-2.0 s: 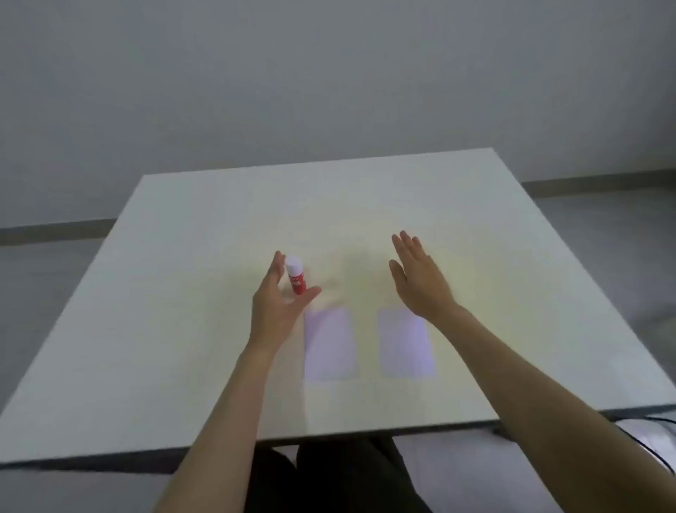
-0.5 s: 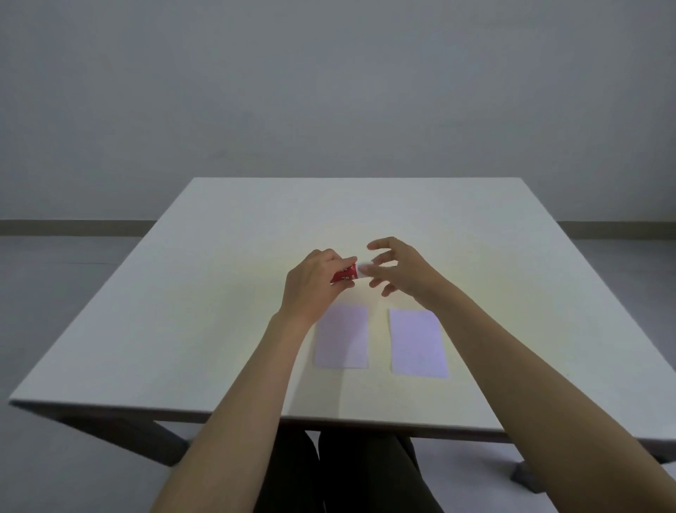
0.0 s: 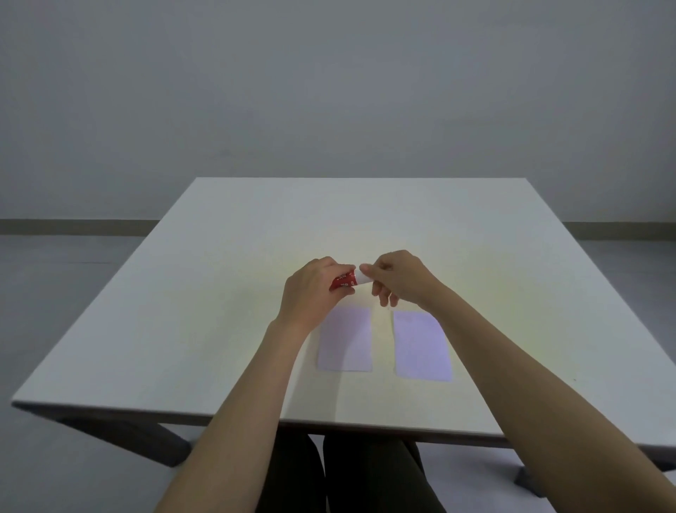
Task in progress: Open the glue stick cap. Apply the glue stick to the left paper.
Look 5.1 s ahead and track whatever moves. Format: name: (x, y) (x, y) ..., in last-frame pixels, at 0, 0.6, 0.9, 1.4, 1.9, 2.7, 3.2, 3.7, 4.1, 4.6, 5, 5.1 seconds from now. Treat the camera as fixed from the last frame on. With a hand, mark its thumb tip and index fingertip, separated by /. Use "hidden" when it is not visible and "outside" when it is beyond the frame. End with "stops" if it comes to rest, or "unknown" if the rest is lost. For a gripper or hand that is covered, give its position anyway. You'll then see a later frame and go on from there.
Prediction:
red glue stick: (343, 280) (314, 280) (327, 268) (348, 257) (351, 257) (350, 257) (343, 260) (343, 262) (372, 293) (355, 323) (379, 318) (366, 339)
white glue stick cap: (363, 276) (457, 268) stops
left hand: (352, 284)/(354, 266) (320, 276)/(320, 280) (333, 262)/(337, 264) (354, 250)/(354, 249) (357, 249)/(357, 248) (353, 251)/(356, 253) (348, 254)/(349, 251) (344, 259)/(347, 254) (320, 332)/(319, 284) (335, 353)/(335, 301) (333, 357)/(333, 301) (333, 359)/(333, 302)
right hand: (362, 266)/(369, 281) (458, 268)/(453, 262) (399, 276)/(412, 239) (370, 256)/(363, 288) (373, 259)/(367, 287) (361, 267)/(351, 276) (362, 265)/(348, 274) (363, 257)/(343, 286) (377, 294)/(372, 286) (357, 325)/(352, 311) (377, 318)/(375, 307) (362, 344)/(358, 329)

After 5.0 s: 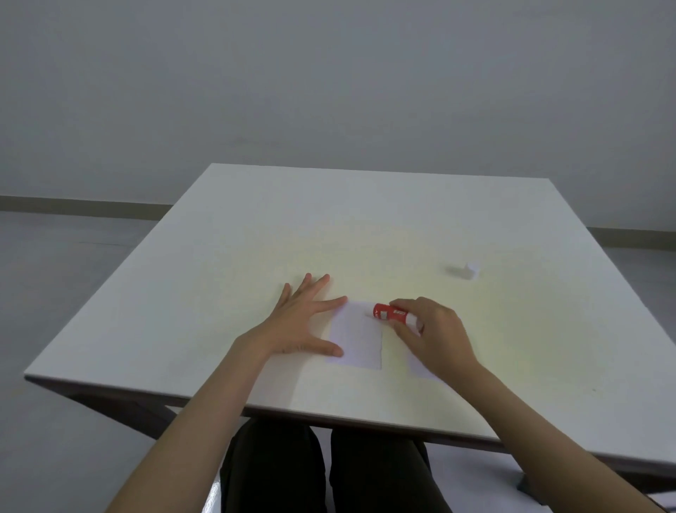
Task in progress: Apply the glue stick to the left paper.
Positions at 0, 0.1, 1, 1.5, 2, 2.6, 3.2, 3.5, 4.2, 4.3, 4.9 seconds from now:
red glue stick: (392, 314) (379, 335) (395, 310) (406, 312) (386, 296) (358, 307) (385, 330) (401, 318) (402, 306) (387, 307) (301, 250)
left hand: (343, 351)/(345, 295) (343, 353)/(345, 295) (342, 357)/(345, 295) (342, 356)/(344, 294) (342, 358)/(345, 295) (342, 359)/(346, 294) (342, 358)/(345, 294) (342, 358)/(345, 294) (365, 314)/(364, 278) (384, 306)/(393, 290) (303, 250)/(307, 265)
right hand: (390, 314)/(388, 303) (374, 340)/(370, 324) (390, 309)/(392, 315) (403, 311)/(402, 314) (382, 292)/(384, 299) (351, 305)/(356, 304) (381, 329)/(380, 326) (398, 318)/(399, 315) (411, 304)/(388, 310) (397, 302)/(372, 308) (393, 319)/(383, 312)

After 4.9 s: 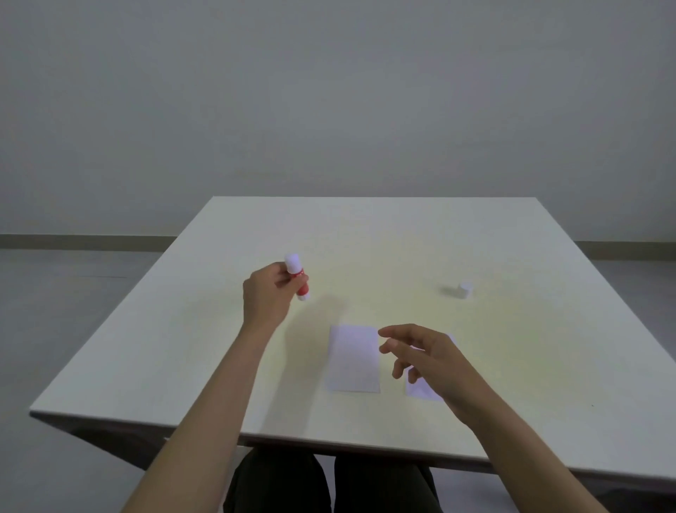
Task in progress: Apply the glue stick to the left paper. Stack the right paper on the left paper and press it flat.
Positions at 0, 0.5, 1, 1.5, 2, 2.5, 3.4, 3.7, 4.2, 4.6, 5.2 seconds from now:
pale purple paper sheet: (354, 359) (354, 359) (354, 359) (353, 353) (358, 328) (387, 304) (432, 340) (432, 348) (434, 357) (434, 360) (433, 363)
left hand: (300, 277)/(304, 292) (300, 281)/(301, 296) (310, 283)/(306, 284) (293, 292)/(273, 279) (313, 320)/(321, 330) (373, 311)/(374, 322) (415, 333)/(408, 339) (403, 341)/(407, 345) (407, 352)/(407, 352) (406, 354)/(406, 354) (406, 357)/(404, 357)
right hand: (388, 341)/(377, 335) (398, 351)/(387, 344) (339, 377)/(334, 368) (340, 392)/(343, 398) (360, 340)/(364, 346) (426, 319)/(418, 332) (454, 369)/(473, 381) (454, 378)/(470, 390) (459, 387)/(476, 397) (459, 392)/(475, 400) (463, 394)/(480, 396)

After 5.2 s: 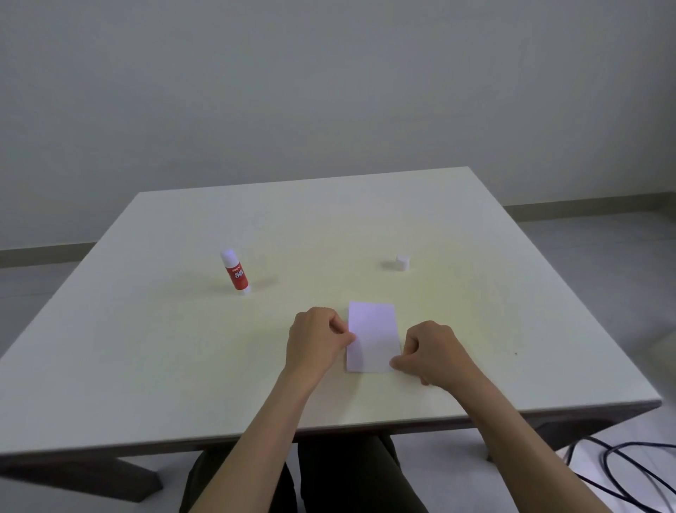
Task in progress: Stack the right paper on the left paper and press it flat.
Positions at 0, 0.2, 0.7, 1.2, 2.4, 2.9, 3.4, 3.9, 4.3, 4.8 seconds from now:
pale purple paper sheet: (374, 336) (374, 338) (321, 336) stops
left hand: (349, 335)/(345, 335) (350, 333)/(350, 307) (363, 364)/(355, 306) (313, 363)/(307, 303) (310, 364)/(307, 304) (313, 364)/(308, 304) (310, 363)/(307, 306) (309, 363)/(306, 304) (311, 366)/(300, 296) (312, 364)/(301, 295)
right hand: (402, 362)/(416, 362) (400, 362)/(417, 364) (399, 337)/(395, 334) (344, 356)/(315, 340) (352, 334)/(325, 321) (345, 381)/(315, 369) (367, 368)/(330, 349) (356, 319)/(327, 303) (343, 327)/(316, 311) (326, 329)/(300, 314)

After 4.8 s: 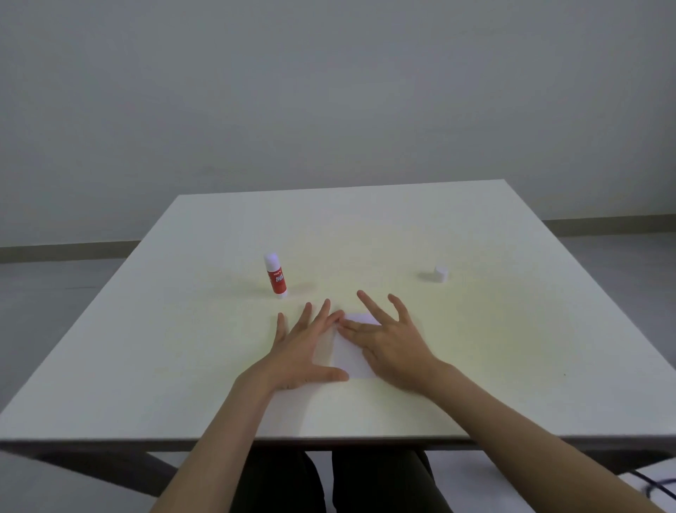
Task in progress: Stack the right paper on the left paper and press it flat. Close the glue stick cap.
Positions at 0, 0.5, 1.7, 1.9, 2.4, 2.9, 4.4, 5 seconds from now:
red glue stick: (276, 275) (276, 275) (276, 275) (276, 275) (296, 270) (343, 292) (339, 280) (317, 285)
white glue stick cap: (441, 274) (441, 274) (441, 274) (441, 274) (441, 274) (441, 274) (441, 274) (409, 268)
left hand: (350, 372)/(340, 302) (350, 373)/(341, 309) (349, 370)/(344, 310) (308, 310)/(306, 292) (301, 266)/(304, 283) (346, 294)/(355, 288) (355, 267)/(325, 281) (334, 290)/(328, 278)
right hand: (366, 337)/(338, 321) (382, 367)/(354, 359) (387, 407)/(361, 382) (382, 394)/(363, 383) (364, 327)/(353, 312) (344, 326)/(337, 322) (336, 301)/(345, 305) (432, 275)/(432, 252)

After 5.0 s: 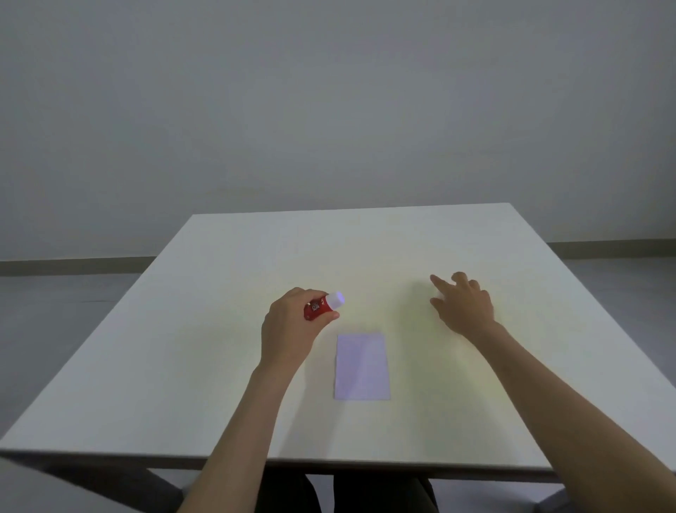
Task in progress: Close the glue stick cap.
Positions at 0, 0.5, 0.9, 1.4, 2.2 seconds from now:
red glue stick: (321, 306) (338, 299) (338, 303) (340, 299) (306, 293)
white glue stick cap: (407, 291) (374, 285) (363, 293) (361, 291) (306, 281)
left hand: (338, 311)/(331, 299) (355, 305)/(351, 291) (358, 311)/(353, 295) (360, 305)/(353, 291) (327, 292)/(299, 293)
right hand: (436, 298)/(436, 274) (364, 294)/(374, 282) (358, 301)/(363, 289) (359, 288)/(354, 272) (376, 305)/(384, 298)

